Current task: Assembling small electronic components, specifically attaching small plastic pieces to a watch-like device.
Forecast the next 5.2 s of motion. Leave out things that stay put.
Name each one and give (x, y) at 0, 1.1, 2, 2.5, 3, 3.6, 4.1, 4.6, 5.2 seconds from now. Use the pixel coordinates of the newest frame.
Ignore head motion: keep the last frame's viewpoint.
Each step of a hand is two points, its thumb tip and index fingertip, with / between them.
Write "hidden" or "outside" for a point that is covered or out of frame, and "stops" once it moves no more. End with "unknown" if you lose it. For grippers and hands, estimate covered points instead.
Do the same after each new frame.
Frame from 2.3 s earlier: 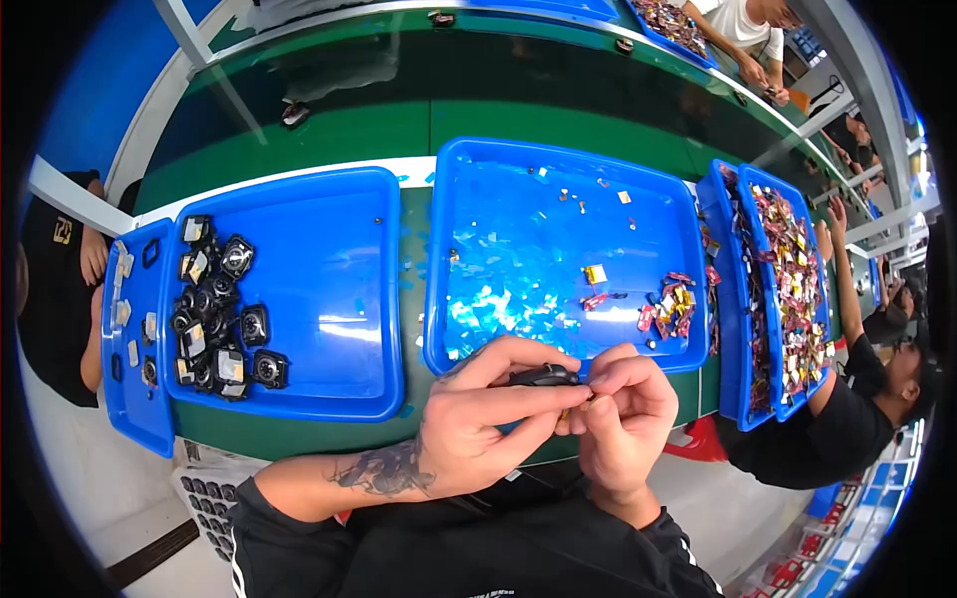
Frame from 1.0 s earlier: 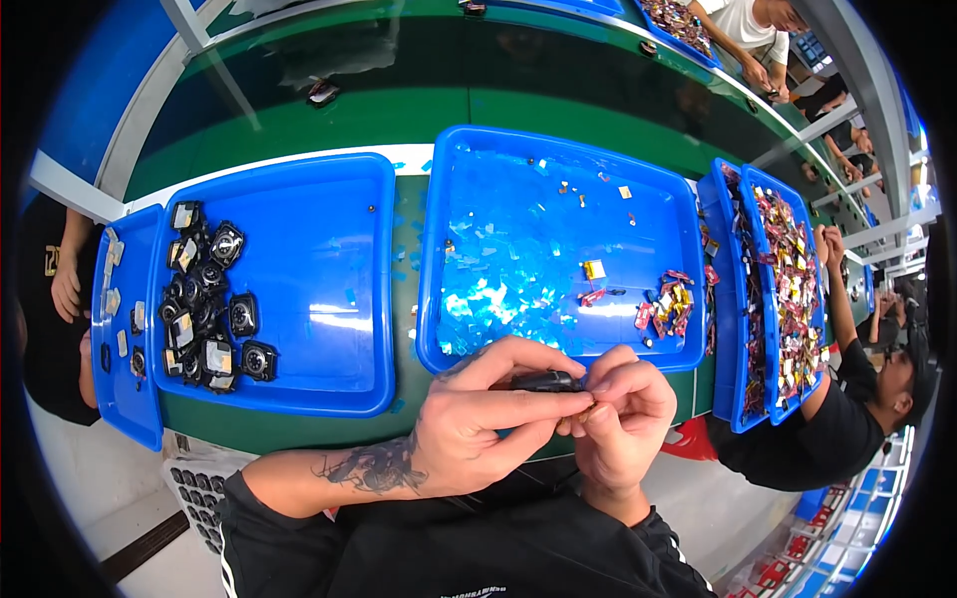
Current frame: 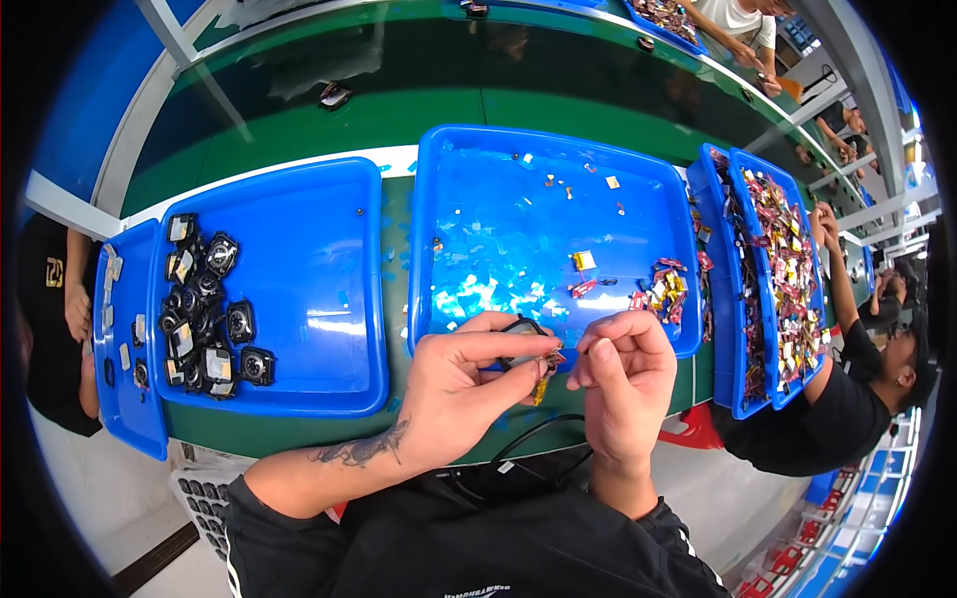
black watch case: (526, 339) (551, 346) (531, 343) (424, 309) (431, 294) (531, 333) (542, 327) (531, 321) (574, 270)
red circuit board with battery: (544, 375) (555, 385) (555, 381) (505, 378) (502, 376) (559, 374) (552, 372) (543, 366) hidden
left hand: (534, 369)/(555, 342) (543, 381)/(566, 357) (545, 380)/(565, 353) (485, 357)/(496, 334) (480, 350)/(488, 327) (545, 380)/(557, 331) (539, 368)/(541, 322) (536, 357)/(516, 315) (532, 322)/(524, 259)
right hand: (595, 345)/(603, 328) (579, 356)/(603, 344) (587, 356)/(588, 337) (538, 362)/(537, 342) (548, 374)/(548, 371) (567, 369)/(594, 329) (553, 368)/(584, 346) (553, 351)/(582, 307) (561, 306)/(566, 265)

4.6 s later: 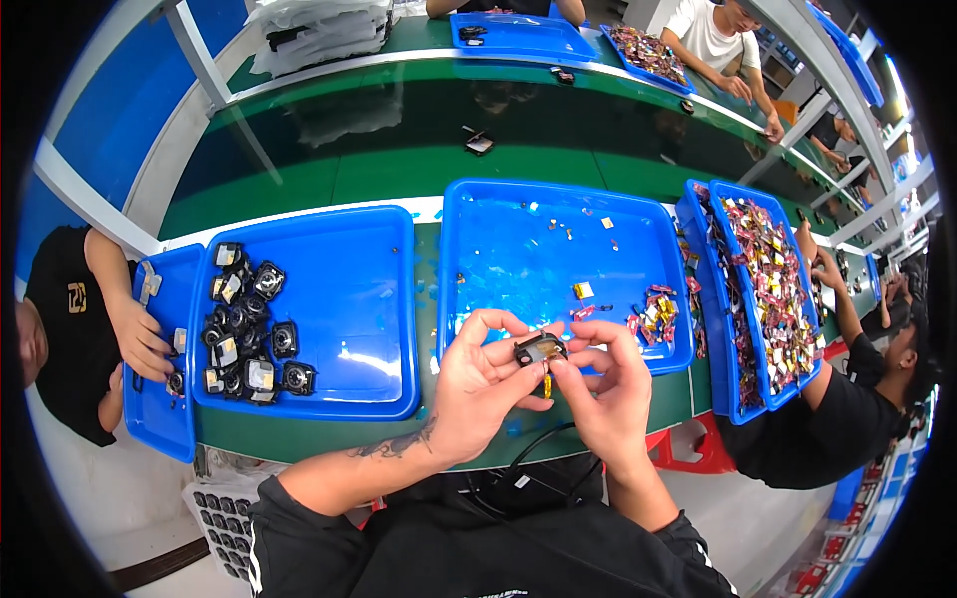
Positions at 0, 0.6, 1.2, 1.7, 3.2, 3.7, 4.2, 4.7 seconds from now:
black watch case: (540, 350) (446, 348) (568, 162) (632, 161) stops
black watch case: (298, 378) (298, 378) (304, 377) (311, 371) (444, 268) (449, 277) (474, 294) (471, 301)
red circuit board with battery: (583, 309) (583, 309) (583, 309) (583, 309) hidden (522, 356) (527, 338) (506, 353)
left hand: (541, 365)/(523, 332) (536, 334)/(528, 286) (312, 385)/(298, 359) (315, 386)/(300, 364) (457, 299)/(472, 284) (475, 309)/(488, 284) (514, 335)/(516, 309) (504, 343)/(503, 329)
right hand: (555, 363)/(578, 324) (561, 325)/(563, 291) (582, 165)/(584, 168) (613, 261)/(612, 260) (587, 309)/(589, 292) (553, 360)/(547, 349) (539, 344)/(536, 337) (529, 326)/(527, 326)

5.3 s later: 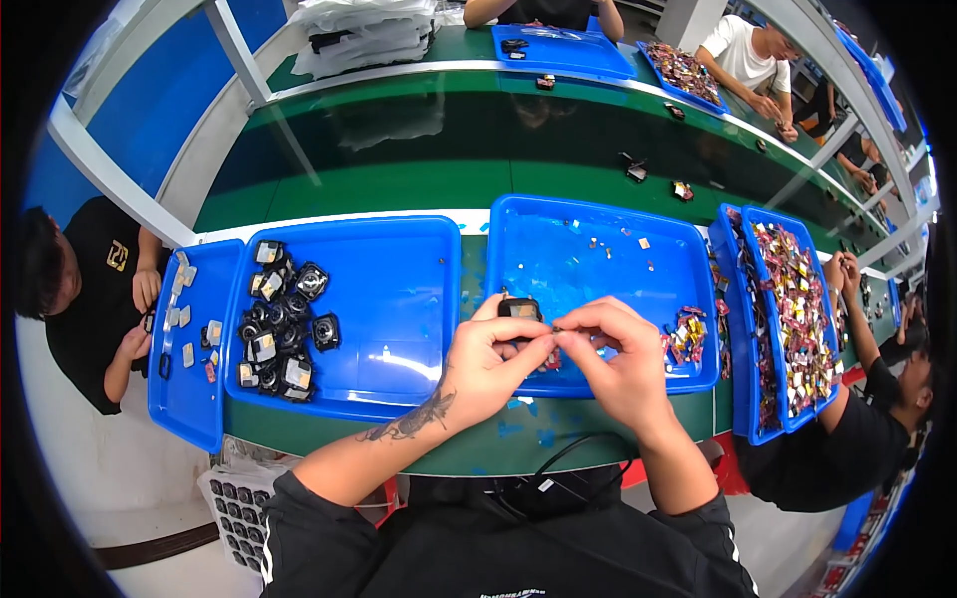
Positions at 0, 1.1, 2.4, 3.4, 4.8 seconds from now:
black watch case: (519, 312) (552, 322) (554, 351) (577, 348) (520, 191)
red circuit board with battery: (550, 357) (552, 358) (561, 380) hidden hidden
left hand: (543, 344)/(548, 334) (548, 354)/(554, 300) (541, 379)/(558, 357) (548, 382)/(559, 355) (552, 326)/(527, 258)
right hand: (567, 337)/(566, 316) (552, 338)/(574, 331) (577, 365)/(575, 362) (581, 368)/(593, 350) (554, 193)/(550, 161)

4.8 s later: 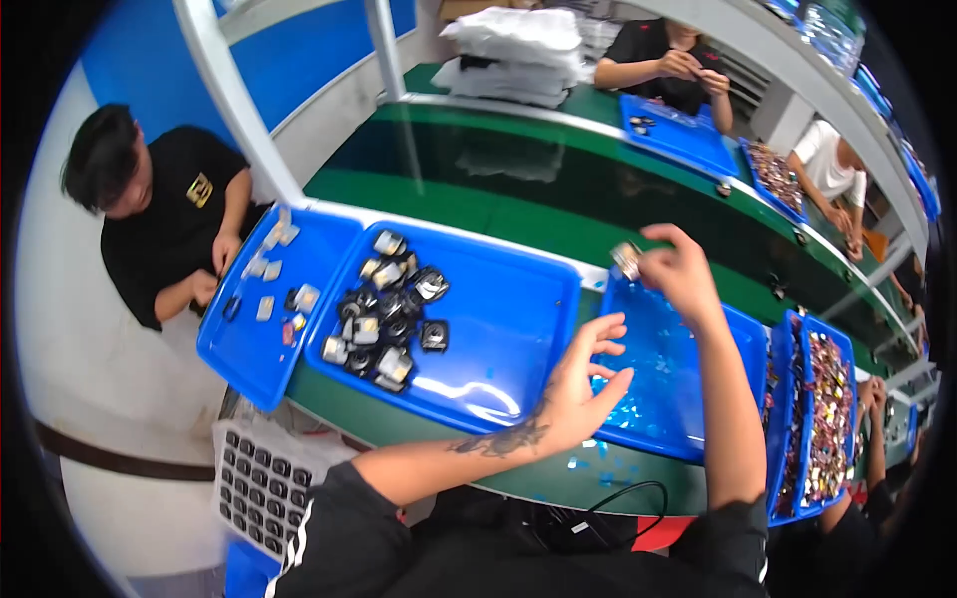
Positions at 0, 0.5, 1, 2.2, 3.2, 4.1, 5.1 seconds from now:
black watch case: (627, 262) (619, 230) (716, 265) stops
handful of red circuit boards: hidden hidden (819, 356) (855, 393) (723, 384) (726, 363) (726, 363)
black watch case: hidden hidden hidden hidden (505, 332) (569, 352) (615, 364)
red circuit board with battery: hidden hidden hidden hidden hidden (707, 337) (624, 408)
right hand: (644, 268)/(644, 239) (597, 226)/(619, 212) (794, 328)/(802, 322) (824, 385)/(831, 369) (690, 405)/(710, 351) (713, 345)/(715, 338) (648, 392)/(641, 397)

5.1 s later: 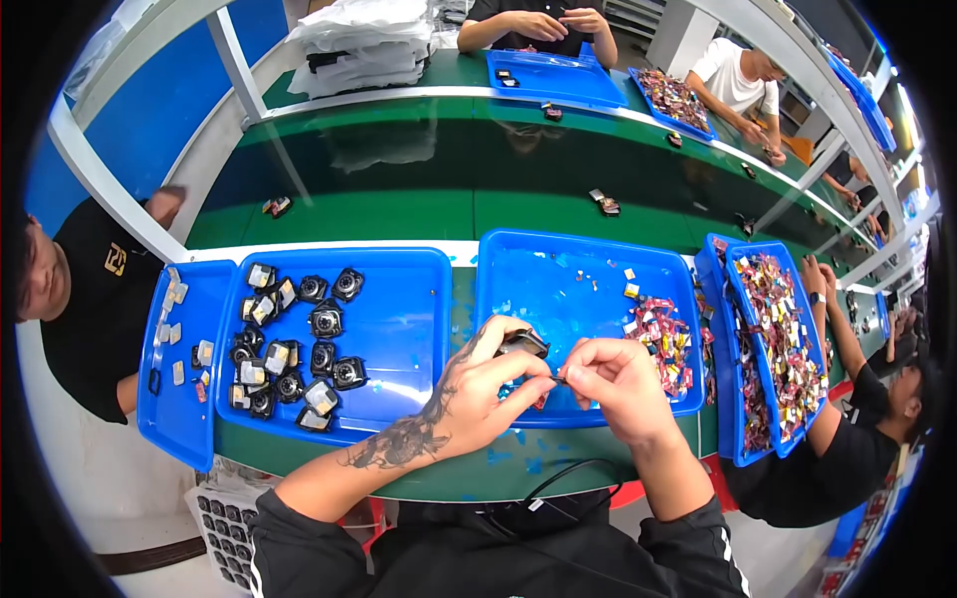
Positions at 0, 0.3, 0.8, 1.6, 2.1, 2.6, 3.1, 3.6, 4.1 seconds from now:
black watch case: (523, 345) (519, 342) (514, 336) (541, 343) (547, 350) (542, 344) (535, 368) stops
red circuit board with battery: (544, 393) (543, 390) (552, 362) (531, 392) (533, 392) (550, 380) (537, 395) (550, 389) (545, 388)
left hand: (544, 386)/(540, 373) (540, 380)/(539, 368) (521, 342)/(523, 305) (528, 372)/(543, 331) (524, 370)/(545, 337) (524, 374)/(551, 348) (532, 391)/(544, 376) (533, 386)/(550, 349) (532, 377)/(530, 316)
right hand: (567, 370)/(563, 376) (548, 347)/(546, 349) (566, 347)/(562, 331) (546, 363)/(550, 352) (542, 355)/(580, 353) (562, 382)/(565, 367) (564, 393)/(568, 381) (553, 382)/(579, 349) (541, 377)/(563, 334)

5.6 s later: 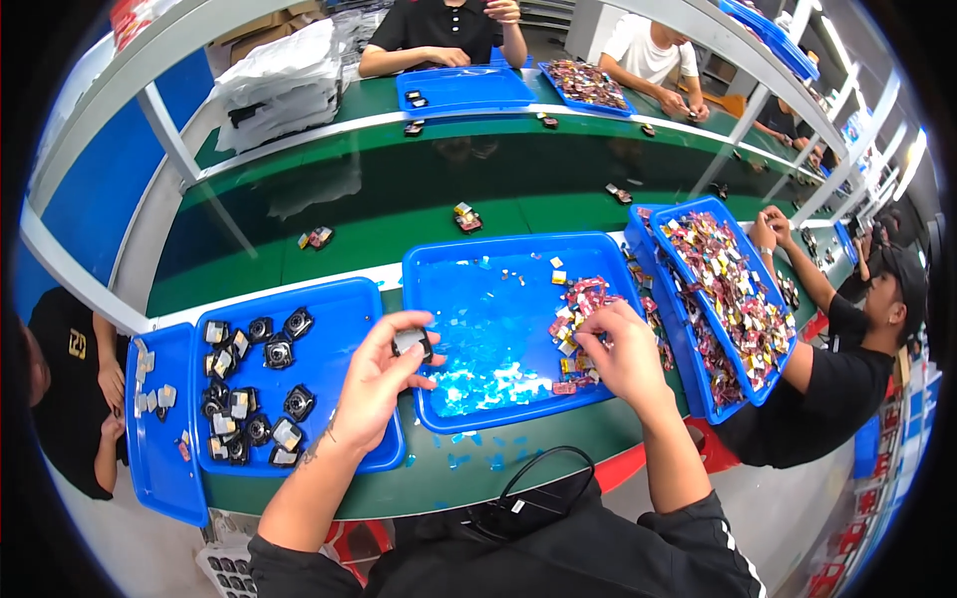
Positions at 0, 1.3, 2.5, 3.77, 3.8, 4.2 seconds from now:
black watch case: (410, 344) (389, 341) (448, 374) (443, 378) (431, 366) (427, 374)
red circuit board with battery: hidden (459, 398) (485, 391) (473, 404) (477, 393) (449, 415)
left hand: (422, 347)/(427, 321) (423, 346)/(432, 334) (474, 408)/(476, 390) (467, 385)/(473, 362) (463, 382)/(470, 351) (416, 388)/(403, 353)
right hand: (578, 341)/(587, 332) (492, 400)/(488, 388) (503, 382)/(499, 380) (491, 367)/(487, 355) (497, 362)/(494, 352) (446, 395)/(441, 385)

